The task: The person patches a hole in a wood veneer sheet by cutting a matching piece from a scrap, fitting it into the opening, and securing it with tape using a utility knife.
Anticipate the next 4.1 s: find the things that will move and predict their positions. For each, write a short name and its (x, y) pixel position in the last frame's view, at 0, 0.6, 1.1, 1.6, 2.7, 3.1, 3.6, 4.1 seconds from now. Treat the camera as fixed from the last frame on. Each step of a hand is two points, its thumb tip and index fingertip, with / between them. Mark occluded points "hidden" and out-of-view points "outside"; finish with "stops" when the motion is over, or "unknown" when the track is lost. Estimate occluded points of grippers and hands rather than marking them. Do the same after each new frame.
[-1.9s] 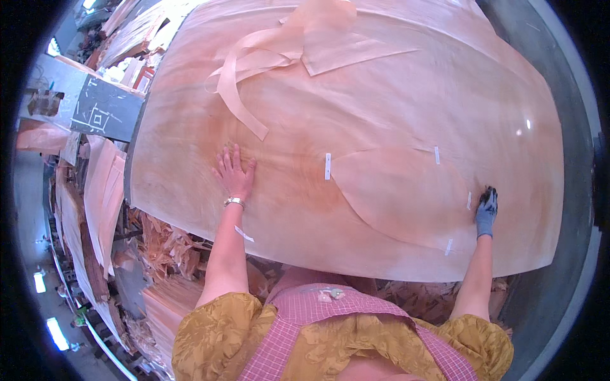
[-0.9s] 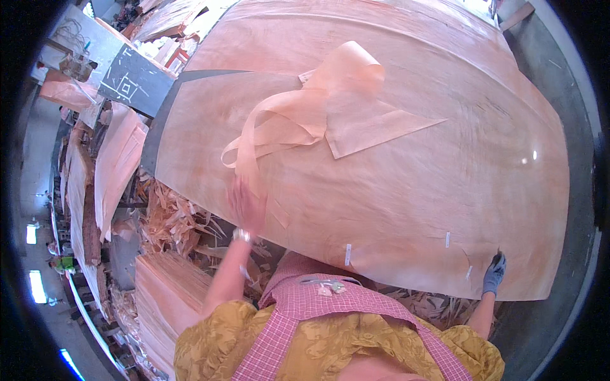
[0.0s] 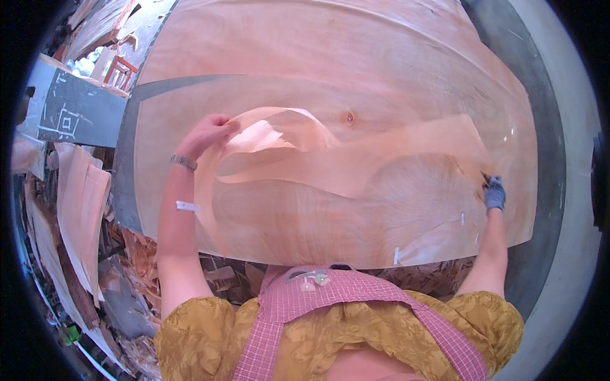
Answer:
utility knife: (486, 178) (346, 149) (362, 109) (343, 117) (338, 114) (384, 136) (361, 120) (368, 107)
narrow curved veneer scrap: (243, 119) (307, 121) (287, 107) (290, 106) (285, 108) (291, 109) (287, 110) (280, 197)
wide curled veneer scrap: (381, 152) (414, 178) stops
left hand: (238, 123)/(236, 132) (276, 131)/(266, 138) (321, 108)/(318, 105) (327, 119)/(324, 107) (342, 122)/(323, 108) (343, 121)/(324, 109) (338, 119)/(330, 88) (332, 202)/(336, 191)
right hand: (484, 183)/(487, 179) (345, 161)/(353, 140) (366, 117)/(370, 114) (352, 126)/(354, 122) (350, 113)/(345, 110) (392, 144)/(393, 141) (369, 126)/(370, 120) (373, 111)/(369, 115)

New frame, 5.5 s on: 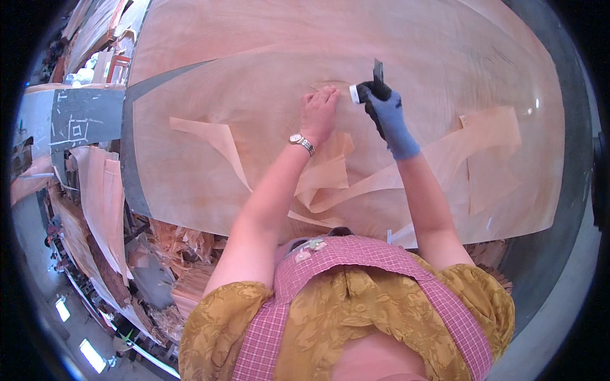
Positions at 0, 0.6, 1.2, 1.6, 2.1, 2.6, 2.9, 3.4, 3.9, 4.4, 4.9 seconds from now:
large patched veneer sheet: (362, 152) (362, 152) (362, 152) (362, 152) (362, 152) (362, 152) (362, 152) (362, 152) (362, 152) (362, 152) (293, 139)
utility knife: (378, 72) (357, 75) (385, 93) (479, 178) (389, 357) (285, 302) (228, 316) (205, 322) (185, 305) (145, 245) (140, 226)
narrow curved veneer scrap: (238, 171) (238, 171) (238, 171) (238, 171) (238, 171) (273, 165) (241, 269) (197, 235) hidden hidden hidden
wide curled veneer scrap: (386, 178) (386, 178) (386, 178) (418, 189) (415, 291) (295, 298) hidden hidden hidden hidden hidden
long bamboo stick: hidden hidden hidden hidden hidden hidden hidden (262, 351) (259, 344) (198, 184) (126, 99)
left hand: (331, 104)/(338, 92) (335, 96)/(343, 81) (339, 84)/(337, 82) (327, 131)/(328, 103) (212, 165)/(200, 145) (252, 161)/(261, 155) (221, 272)/(221, 268) (189, 239)/(188, 231) (179, 289)/(186, 284) (158, 219)/(164, 226) (158, 109)/(160, 90)
right hand: (363, 89)/(359, 89) (359, 87)/(364, 88) (375, 105)/(394, 95) (464, 172)/(464, 178) (397, 350)/(398, 349) (280, 303)/(291, 309) (225, 314)/(231, 317) (203, 320)/(203, 322) (183, 305)/(186, 306) (140, 238)/(143, 236) (131, 182)/(138, 178)

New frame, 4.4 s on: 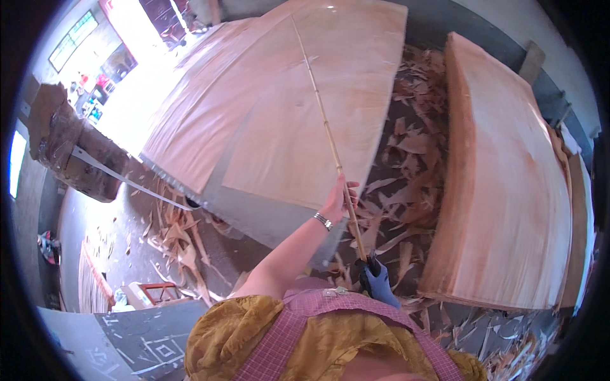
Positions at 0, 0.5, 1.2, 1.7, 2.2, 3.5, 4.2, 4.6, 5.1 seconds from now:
large patched veneer sheet: (319, 105) (326, 123) (328, 122) (321, 94) (331, 101) (480, 155) (501, 186) (499, 188) (491, 184)
utility knife: (372, 262) (344, 271) (309, 281) (328, 247) (348, 210) (544, 290) (554, 295) (546, 292) (540, 288)
long bamboo stick: (326, 129) (204, 205) (230, 141) (332, 235) (322, 274) (548, 214) hidden hidden hidden
left hand: (343, 175)/(353, 188) (244, 176)/(231, 168) (262, 150)/(258, 144) (241, 131)/(239, 126) (243, 168)/(244, 166) (436, 255)/(428, 268) (470, 264)/(467, 261) (472, 271)/(468, 269) (455, 272)/(450, 268)
right hand: (361, 265)/(358, 263) (283, 284)/(285, 276) (304, 286)/(309, 280) (332, 280)/(342, 274) (340, 208)/(350, 203) (542, 287)/(538, 294) (551, 294)/(549, 295) (544, 292)/(541, 295) (538, 290)/(536, 292)

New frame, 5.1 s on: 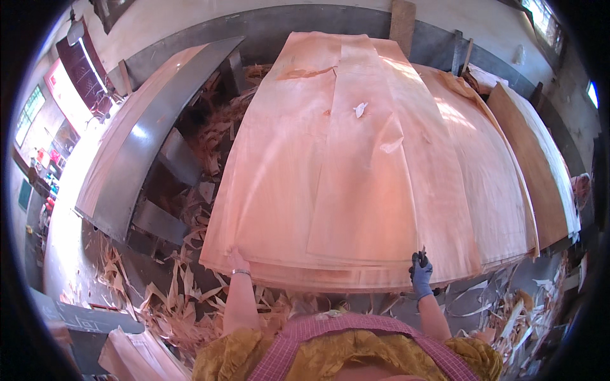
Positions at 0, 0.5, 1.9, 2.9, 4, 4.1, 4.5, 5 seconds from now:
large patched veneer sheet: (334, 157) (319, 183) (323, 211) (328, 172) (363, 161) (366, 163) (375, 164) (349, 152)
utility knife: (423, 254) (426, 269) (424, 281) hidden (418, 298) (422, 301) hidden hidden
long bamboo stick: hidden hidden hidden (407, 229) (422, 208) (427, 215) (455, 214) (422, 202)
left hand: (237, 247)/(239, 245) (222, 253)/(223, 252) (223, 262)/(225, 264) (277, 267)/(270, 254) (292, 261)/(288, 252) (290, 261)/(286, 253) (287, 259)/(282, 254) (287, 256)/(286, 250)
right hand: (418, 258)/(418, 262) (420, 271)/(420, 275) (414, 280)/(420, 278) (404, 301)/(406, 305) (412, 294)/(410, 301) (418, 297)/(416, 303) (446, 311)/(447, 315) (421, 323)/(421, 329)

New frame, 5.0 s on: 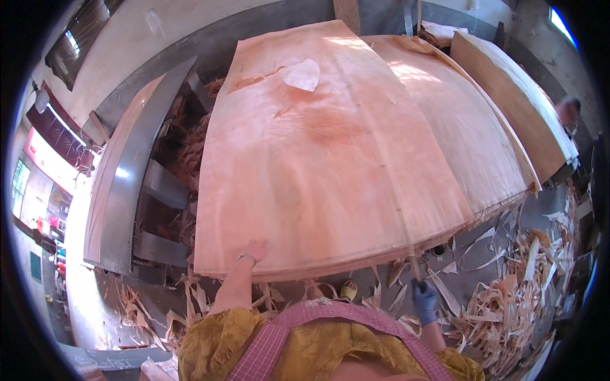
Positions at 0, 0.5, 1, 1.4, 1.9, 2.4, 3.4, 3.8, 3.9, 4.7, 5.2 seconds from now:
utility knife: hidden hidden hidden hidden hidden hidden (199, 229) (166, 192) (149, 200) (102, 254) (94, 241)
long bamboo stick: (381, 162) (314, 216) (259, 187) (265, 190) (267, 193) (253, 178) (171, 164) (148, 152) (128, 155) (83, 234) (83, 227)
large plain veneer sheet: (114, 157) (114, 157) (114, 157) (114, 157) (114, 157) (114, 157) (114, 157) (114, 157) (114, 157) (114, 157) (114, 210)
left hand: (266, 248)/(265, 244) (296, 267)/(295, 259) (306, 252)/(306, 251) (311, 252)/(307, 249) (306, 245)/(304, 244) (253, 243)/(254, 237) (141, 279)/(144, 276) (116, 293)/(119, 292) (114, 290)/(117, 289) (91, 271)/(94, 275) (88, 262)/(90, 266)
right hand: (417, 283)/(420, 289) (356, 316)/(363, 316) (337, 325)/(342, 326) (337, 320)/(340, 326) (339, 305)/(343, 311) (307, 281)/(309, 288) (195, 227)/(199, 235) (162, 195)/(170, 197) (144, 204)/(149, 208) (100, 256)/(104, 247) (94, 244)/(95, 238)

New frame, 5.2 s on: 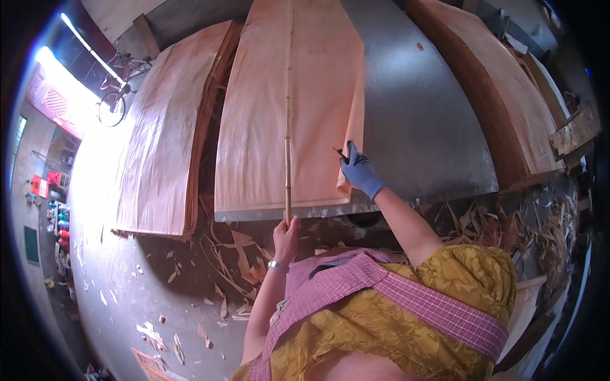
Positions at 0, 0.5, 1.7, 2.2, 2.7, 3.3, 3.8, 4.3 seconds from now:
utility knife: (341, 154) (388, 163) (390, 149) (394, 152) (381, 136) (260, 109) (288, 147) (283, 157)
long bamboo stick: (288, 119) (274, 100) (349, 94) (350, 92) (339, 94) (300, 97) (270, 101) (280, 199)
large plain veneer sheet: (291, 110) (308, 103) (310, 112) (311, 108) (305, 111) (306, 84) (296, 97) (294, 98)
left hand: (296, 218)/(298, 227) (277, 201)/(277, 210) (378, 162)/(377, 172) (377, 165)/(376, 168) (370, 166)/(368, 168) (296, 198)/(286, 193) (281, 194)/(283, 202) (256, 203)/(266, 208)
right hand: (348, 161)/(354, 146) (379, 164)/(396, 160) (380, 152)/(381, 157) (380, 154)/(381, 155) (375, 142)/(390, 140) (260, 120)/(265, 113) (270, 153)/(274, 152) (268, 164)/(277, 169)

